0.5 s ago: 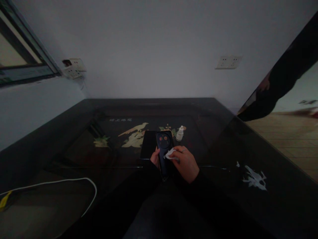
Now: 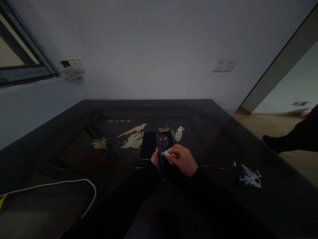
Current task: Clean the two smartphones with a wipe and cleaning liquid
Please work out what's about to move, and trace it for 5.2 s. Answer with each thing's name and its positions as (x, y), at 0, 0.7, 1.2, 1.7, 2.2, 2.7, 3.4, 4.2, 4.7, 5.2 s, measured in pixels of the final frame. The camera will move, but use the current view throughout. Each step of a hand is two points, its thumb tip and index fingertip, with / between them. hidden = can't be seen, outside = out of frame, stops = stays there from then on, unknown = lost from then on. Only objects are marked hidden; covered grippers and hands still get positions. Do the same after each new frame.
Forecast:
white wipe: (167, 153) (163, 140) (164, 146) (163, 159) (163, 162) (164, 165) (163, 156) (162, 165) (161, 171) (163, 170)
left hand: (159, 148)/(166, 145) (161, 149)/(164, 144) (161, 150)/(164, 143) (158, 147)/(168, 145) (156, 147)/(171, 147) (156, 147)/(171, 147) (159, 148)/(165, 143) (154, 148)/(170, 147) (155, 148)/(173, 149) (155, 147)/(174, 150)
right hand: (167, 155)/(167, 156) (162, 141)/(163, 140) (163, 144)/(164, 143) (162, 157)/(164, 159) (162, 160)/(163, 163) (162, 161)/(164, 163) (163, 153)/(164, 154) (161, 163)/(163, 165) (165, 174)/(162, 175) (166, 172)/(164, 174)

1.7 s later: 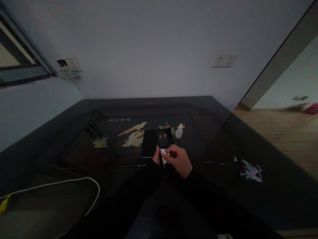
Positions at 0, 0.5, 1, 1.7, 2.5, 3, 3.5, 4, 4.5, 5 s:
white wipe: (164, 156) (165, 159) (165, 162) (164, 153) (163, 163) (162, 168) (164, 167) (168, 166) (164, 169) (163, 168)
left hand: (159, 145)/(169, 143) (157, 145)/(172, 145) (157, 145)/(172, 145) (160, 146)/(165, 141) (155, 146)/(171, 144) (156, 145)/(174, 147) stops
right hand: (163, 154)/(165, 156) (163, 158)/(165, 160) (163, 159)/(166, 161) (164, 150)/(165, 152) (162, 161)/(164, 162) (167, 171)/(163, 172) (167, 169)/(165, 171) stops

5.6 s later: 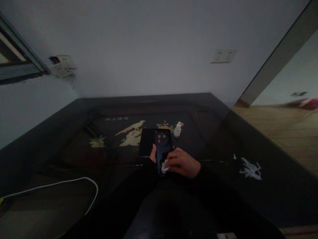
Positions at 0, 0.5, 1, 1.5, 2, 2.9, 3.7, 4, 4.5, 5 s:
white wipe: (164, 167) (162, 165) (172, 153) (162, 136) (170, 145) (172, 148) (173, 153) (167, 132) (166, 135) (169, 135)
black phone case with camera holes: (164, 151) (163, 152) (162, 151) (165, 154) (164, 152) (164, 153) (163, 151) (165, 158) stops
left hand: (154, 144)/(170, 143) (154, 143)/(170, 145) (157, 148)/(163, 143) (160, 151)/(162, 143) (161, 151)/(163, 144) (161, 152)/(164, 144) (156, 148)/(167, 146) (156, 144)/(173, 150) (158, 145)/(175, 151) (157, 146)/(174, 152)
right hand: (166, 170)/(164, 170) (167, 164)/(165, 165) (173, 155)/(172, 156) (163, 137)/(163, 138) (169, 147)/(169, 148) (172, 151)/(171, 151) (176, 155)/(174, 154) (169, 135)/(166, 134) (168, 137)/(165, 136) (171, 138)/(168, 138)

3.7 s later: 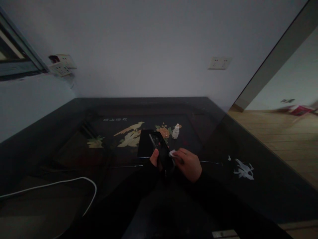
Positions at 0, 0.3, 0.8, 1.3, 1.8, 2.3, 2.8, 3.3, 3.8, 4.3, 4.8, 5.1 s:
white wipe: (172, 153) (167, 133) (165, 136) (168, 136) (168, 140) (161, 143) (160, 157) (158, 171) (161, 162) (159, 172) (165, 158) (163, 169)
black phone case with camera holes: (162, 152) (164, 159) (165, 159) (165, 158) (165, 158) (165, 157) (165, 156) stops
left hand: (156, 148)/(166, 147) (155, 144)/(172, 151) stops
right hand: (175, 156)/(172, 155) (168, 136)/(166, 135) (167, 138)/(165, 137) (170, 139)/(167, 139) (171, 141)/(167, 140) (163, 147)/(161, 146) (163, 158)/(160, 157) (162, 169)/(159, 168) (164, 166)/(162, 165) (163, 173)/(160, 173) (168, 162)/(164, 161) (167, 171)/(162, 171)

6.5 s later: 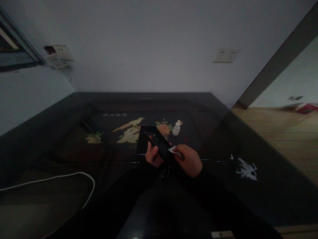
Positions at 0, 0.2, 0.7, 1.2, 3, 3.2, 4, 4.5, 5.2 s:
white wipe: (172, 149) (172, 144) (170, 135) (165, 143) (155, 177) (167, 148) (163, 163) (170, 145) (169, 135)
black phone case with camera holes: (160, 149) (164, 152) (167, 160) (168, 159) hidden (166, 159) (164, 155) (164, 155) (164, 158)
left hand: (157, 146)/(153, 134) (161, 150)/(161, 137) (164, 155)/(167, 141) (161, 151)/(166, 143) unknown
right hand: (175, 154)/(173, 153) (173, 148)/(171, 148) (170, 138)/(167, 138) (165, 146)/(162, 146) (158, 175)/(156, 176) (167, 157)/(164, 156) (164, 169)/(161, 168) (172, 148)/(168, 147) (167, 138)/(166, 137)

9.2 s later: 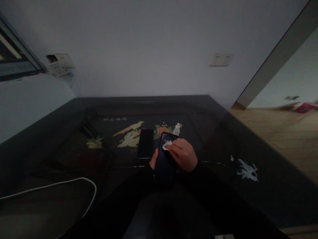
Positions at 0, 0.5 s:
left hand: (157, 147)/(171, 147) (159, 146)/(167, 142)

